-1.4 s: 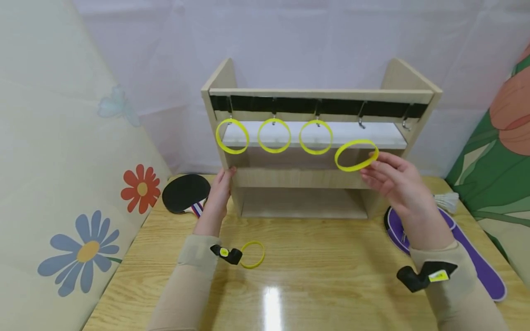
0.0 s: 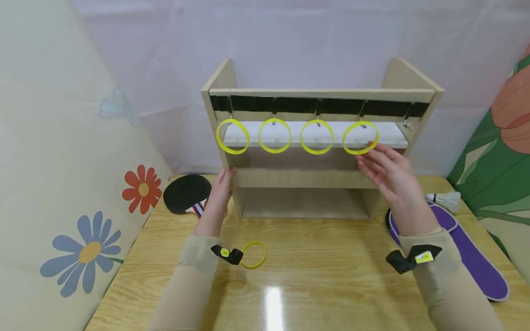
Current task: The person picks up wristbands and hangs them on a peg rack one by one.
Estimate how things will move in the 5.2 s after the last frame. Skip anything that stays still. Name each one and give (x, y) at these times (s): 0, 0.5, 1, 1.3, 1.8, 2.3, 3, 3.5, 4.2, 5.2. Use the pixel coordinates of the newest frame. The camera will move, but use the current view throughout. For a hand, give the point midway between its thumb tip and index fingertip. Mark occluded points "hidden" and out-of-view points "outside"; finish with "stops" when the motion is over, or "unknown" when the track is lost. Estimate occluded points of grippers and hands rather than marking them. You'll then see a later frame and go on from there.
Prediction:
right hand: (348, 148) (345, 154) (326, 176) (305, 191) (282, 212) (265, 230) (252, 238) (251, 242) (247, 246) (254, 244)

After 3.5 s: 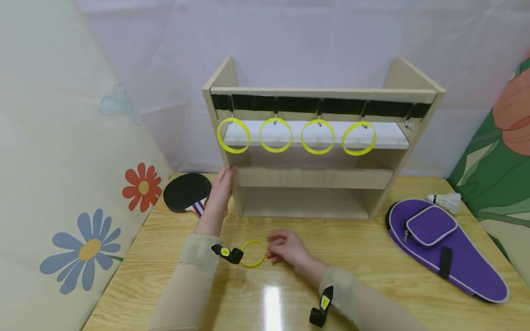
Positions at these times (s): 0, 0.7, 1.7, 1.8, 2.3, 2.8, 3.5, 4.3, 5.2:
yellow wristband: (253, 254) (253, 254) (261, 255) (264, 253) (277, 241) (290, 226) (312, 205) (369, 168) (408, 137)
right hand: (250, 241) (246, 246) (254, 243) (256, 241) (272, 232) (285, 219) (308, 200) (366, 167) (403, 142)

